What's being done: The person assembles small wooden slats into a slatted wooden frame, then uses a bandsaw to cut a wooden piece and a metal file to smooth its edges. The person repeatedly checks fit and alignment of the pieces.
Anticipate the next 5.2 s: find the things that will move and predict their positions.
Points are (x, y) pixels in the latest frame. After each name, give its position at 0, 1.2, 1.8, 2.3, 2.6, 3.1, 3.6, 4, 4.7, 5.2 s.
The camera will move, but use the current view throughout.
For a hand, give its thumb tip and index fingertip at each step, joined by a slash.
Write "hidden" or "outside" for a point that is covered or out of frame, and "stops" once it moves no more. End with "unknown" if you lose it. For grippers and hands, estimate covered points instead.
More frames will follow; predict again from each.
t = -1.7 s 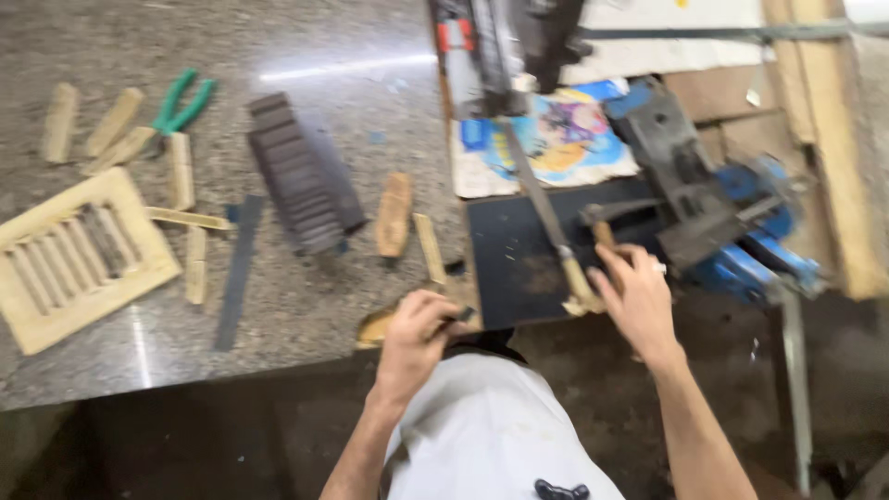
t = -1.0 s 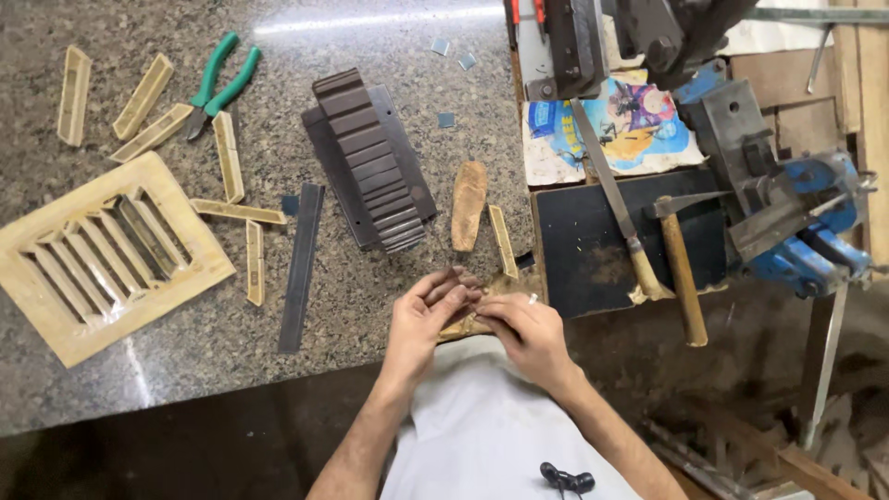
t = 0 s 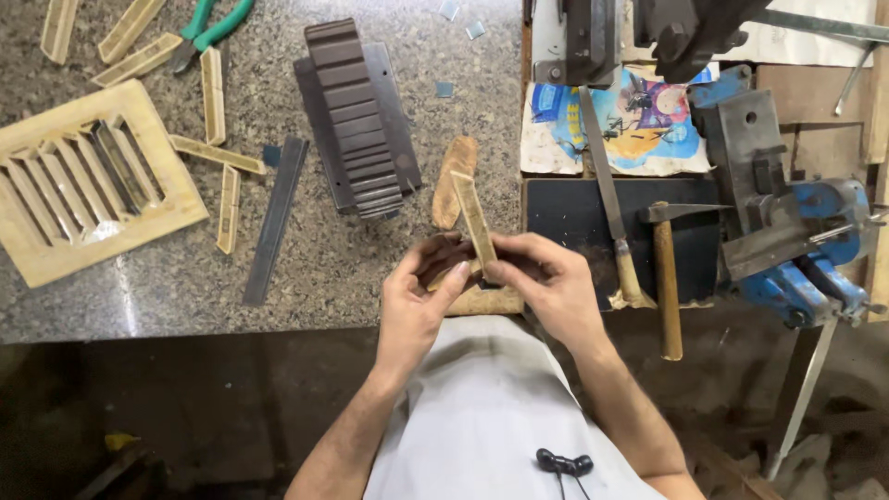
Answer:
small angled wooden slat: (474, 222) (488, 272) (490, 282) (558, 326) (580, 337) (582, 344) (573, 338) (524, 281) (462, 206) (462, 206)
short dark blue steel strip: (451, 253) hidden (494, 285) (508, 303) (545, 318) (558, 324) (539, 312) hidden hidden (838, 144)
long steel lever of blue bending machine: (803, 389) (803, 389) (803, 389) (803, 389) (803, 389) (803, 389) (803, 389) (803, 389) (803, 389) (748, 395)
left hand: (465, 270)/(460, 237) (500, 297)/(492, 259) (519, 309)/(499, 272) (498, 302)/(496, 288) (520, 341)/(538, 320) (536, 349)/(561, 334) (525, 337)/(545, 320) (474, 284)/(494, 271) (675, 218)/(684, 209) (804, 154)/(812, 146)
right hand: (496, 272)/(492, 246) (518, 334)/(532, 293) (546, 317)/(560, 290) (607, 342)/(629, 314) (645, 343)/(659, 320) (662, 344)/(665, 321) (636, 339)/(648, 313) (583, 297)/(583, 271) (763, 397)/(818, 391) (768, 450)/(777, 460)

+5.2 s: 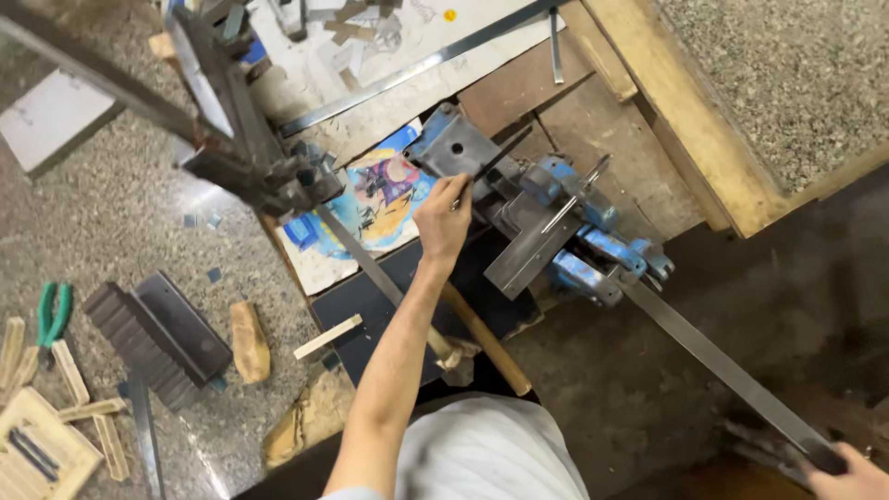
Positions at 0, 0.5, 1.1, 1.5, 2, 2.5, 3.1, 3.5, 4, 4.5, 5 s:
small angled wooden slat: (328, 336) (328, 336) (328, 336) (328, 336) (328, 336) (328, 336) (328, 336) (328, 336) (328, 336) (356, 339) (332, 348)
short dark blue steel strip: (493, 160) (506, 160) (503, 160) (497, 158) (499, 156) (499, 177) (458, 239) (323, 368) (281, 390) (249, 406) (227, 399)
long steel lever of blue bending machine: (729, 374) (707, 369) (691, 361) (694, 359) (695, 355) (713, 366) (659, 357) stops
left hand: (472, 186)/(470, 177) (483, 182)/(482, 173) (483, 186)/(481, 176) (479, 186)/(477, 175) (473, 188)/(472, 175) (486, 186)/(484, 175) (408, 274)/(407, 254) (286, 387)/(265, 361) (278, 397)/(282, 376) (234, 413)/(246, 374) (228, 416)/(236, 373)
right hand: (776, 439)/(808, 445) (758, 428)/(778, 430) (745, 430)/(761, 434) (753, 434)/(770, 435) (754, 432)/(769, 429) (759, 438)/(774, 429) (611, 320)/(627, 288) (365, 365)/(355, 355) (319, 365)/(307, 342) (291, 402)/(289, 376) (281, 427)/(271, 387)

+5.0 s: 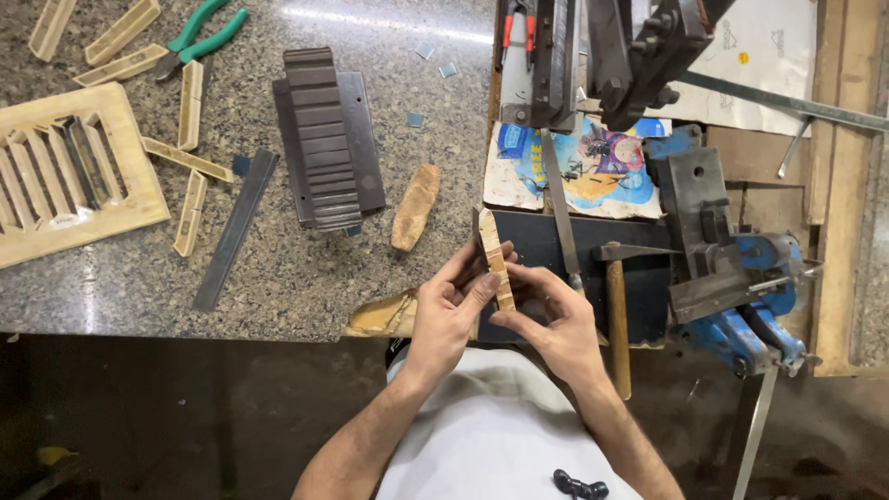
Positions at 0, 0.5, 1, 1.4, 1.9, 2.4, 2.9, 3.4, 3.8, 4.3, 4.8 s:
small angled wooden slat: (496, 261) (505, 271) (502, 272) (522, 288) (542, 305) (545, 307) (539, 296) (495, 251) (503, 255) stops
short dark blue steel strip: (481, 257) (495, 267) (489, 256) (510, 269) (526, 282) (531, 284) (525, 278) (428, 259) (372, 245) (362, 235) (359, 236)
wooden-handled hammer: (617, 315) (617, 315) (617, 315) (617, 315) (617, 315) (617, 315) (617, 315) (617, 315) (629, 307) (538, 310) (409, 267)
left hand: (494, 278)/(491, 236) (502, 275)/(501, 236) (502, 271)/(495, 233) (523, 294)/(513, 240) (544, 316)/(531, 249) (548, 316)/(537, 250) (540, 301)/(533, 255) (431, 254)/(427, 245) (370, 239)/(373, 236) (359, 232)/(363, 234) (356, 231)/(359, 234)
right hand: (500, 316)/(507, 272) (527, 310)/(519, 285) (522, 322)/(524, 293) (525, 338)/(546, 309) (539, 357)/(565, 328) (541, 358)/(567, 330) (530, 352)/(547, 317) (525, 282)/(538, 264) (615, 309)/(635, 282) (522, 323)/(540, 272) (412, 289)/(406, 240)

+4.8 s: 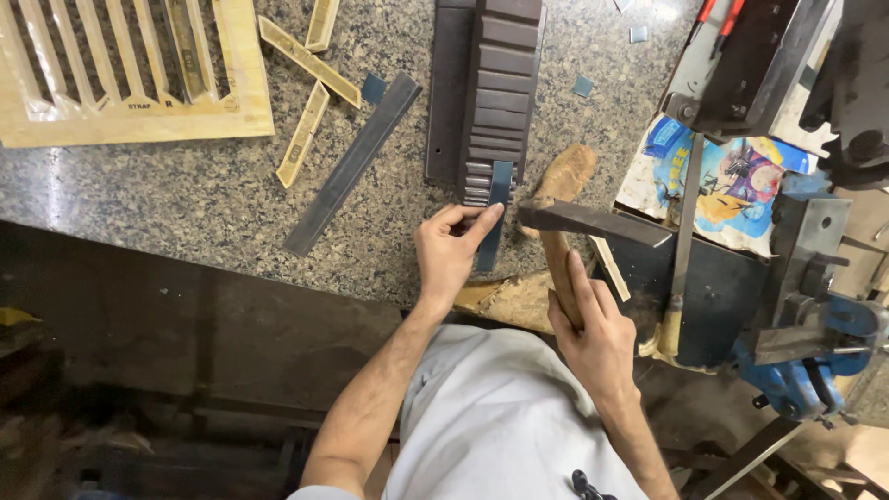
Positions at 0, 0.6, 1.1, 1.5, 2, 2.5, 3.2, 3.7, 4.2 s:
short dark blue steel strip: (493, 215) (497, 208) (497, 202) (495, 196) (480, 136) (490, 115) (491, 111) (489, 107) (511, 168)
wooden-handled hammer: (563, 278) (556, 271) (541, 249) (548, 243) (584, 252) (598, 208) (587, 166) (562, 188) (693, 330)
left hand: (496, 210)/(490, 210) (497, 204)/(490, 213) (497, 201)/(491, 211) (493, 203)/(492, 205) (475, 128)/(465, 116) (484, 103)/(462, 96) (486, 99)/(466, 95) (482, 99)/(462, 97) (499, 174)/(500, 171)
right hand: (551, 298)/(575, 250) (547, 295)/(571, 245) (536, 270)/(545, 217) (542, 268)/(563, 219) (567, 277)/(601, 227) (578, 243)/(603, 186) (568, 197)/(591, 133) (552, 221)/(568, 162) (676, 328)/(707, 294)

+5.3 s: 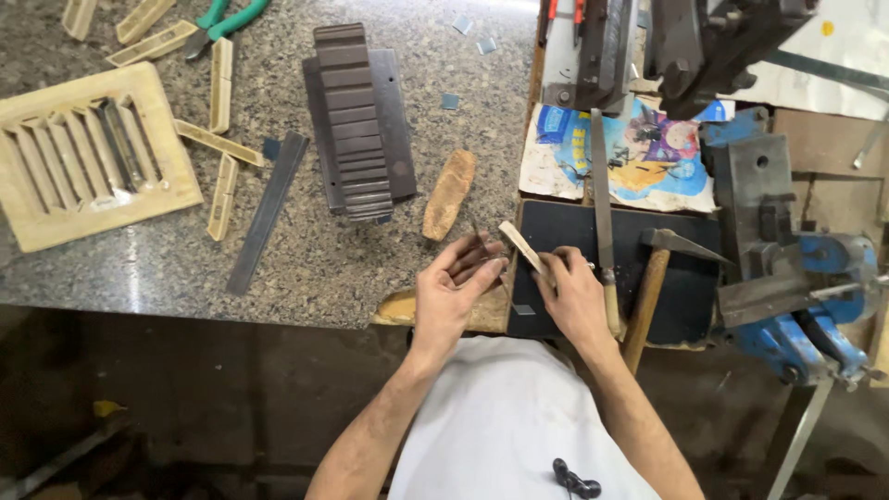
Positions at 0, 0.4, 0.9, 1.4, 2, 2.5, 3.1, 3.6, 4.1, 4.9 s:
small angled wooden slat: (526, 251) (515, 256) (509, 281) (511, 292) (513, 260) (531, 227) stops
short dark blue steel strip: (492, 264) (494, 261) (492, 275) (489, 268) (480, 259) (557, 248) (782, 190) (759, 187) (752, 182) (790, 221)
long steel lever of blue bending machine: (795, 439) (795, 439) (795, 439) (795, 439) (795, 439) (795, 439) (717, 435) (705, 437) (698, 420) (806, 403)
left hand: (489, 265)/(482, 233) (494, 269)/(485, 234) (494, 279)/(485, 239) (494, 290)/(483, 248) (486, 260)/(477, 233) (559, 253)/(557, 225) (771, 200)/(781, 181) (751, 188)/(765, 180) (741, 186)/(756, 180) (781, 228)/(790, 208)
right hand: (531, 277)/(542, 251) (526, 294)/(523, 262) (518, 321)/(518, 279) (505, 329)/(519, 288) (516, 293)/(521, 265) (682, 344)/(722, 333) (724, 499)/outside (732, 499)/outside (724, 489)/(733, 495) (785, 413)/(814, 404)

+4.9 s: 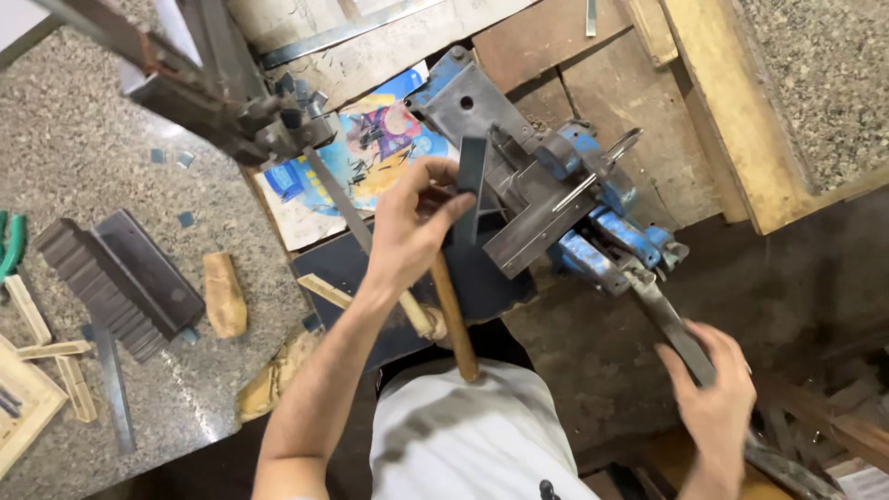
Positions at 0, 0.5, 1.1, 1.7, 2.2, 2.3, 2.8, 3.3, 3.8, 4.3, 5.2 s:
small angled wooden slat: (328, 292) (328, 292) (317, 319) (285, 376) (295, 384) (295, 386) (295, 392) (295, 406) (291, 403) (287, 376) (274, 386)
short dark blue steel strip: (469, 190) (338, 331) (243, 364) (221, 379) (233, 387) (233, 389) (238, 397) (245, 408) (237, 408) (234, 382) (237, 397)
long steel lever of blue bending machine: (676, 333) (665, 383) stops
left hand: (466, 202)/(459, 179) (338, 337)/(322, 298) (232, 379)/(234, 338) (223, 405)/(218, 357) (233, 410)/(228, 359) (234, 410)/(227, 361) (241, 417)/(231, 370) (249, 418)/(234, 387) (243, 423)/(219, 372) (240, 404)/(237, 362) (220, 386)/(224, 361)
right hand: (656, 354)/(685, 332) (367, 376)/(359, 360) (302, 378)/(299, 342) (276, 443)/(255, 402) (286, 433)/(258, 411) (287, 435)/(258, 413) (287, 439)/(254, 424) (293, 447)/(257, 433) (289, 443)/(251, 432) (287, 429)/(254, 418) (260, 430)/(239, 406)

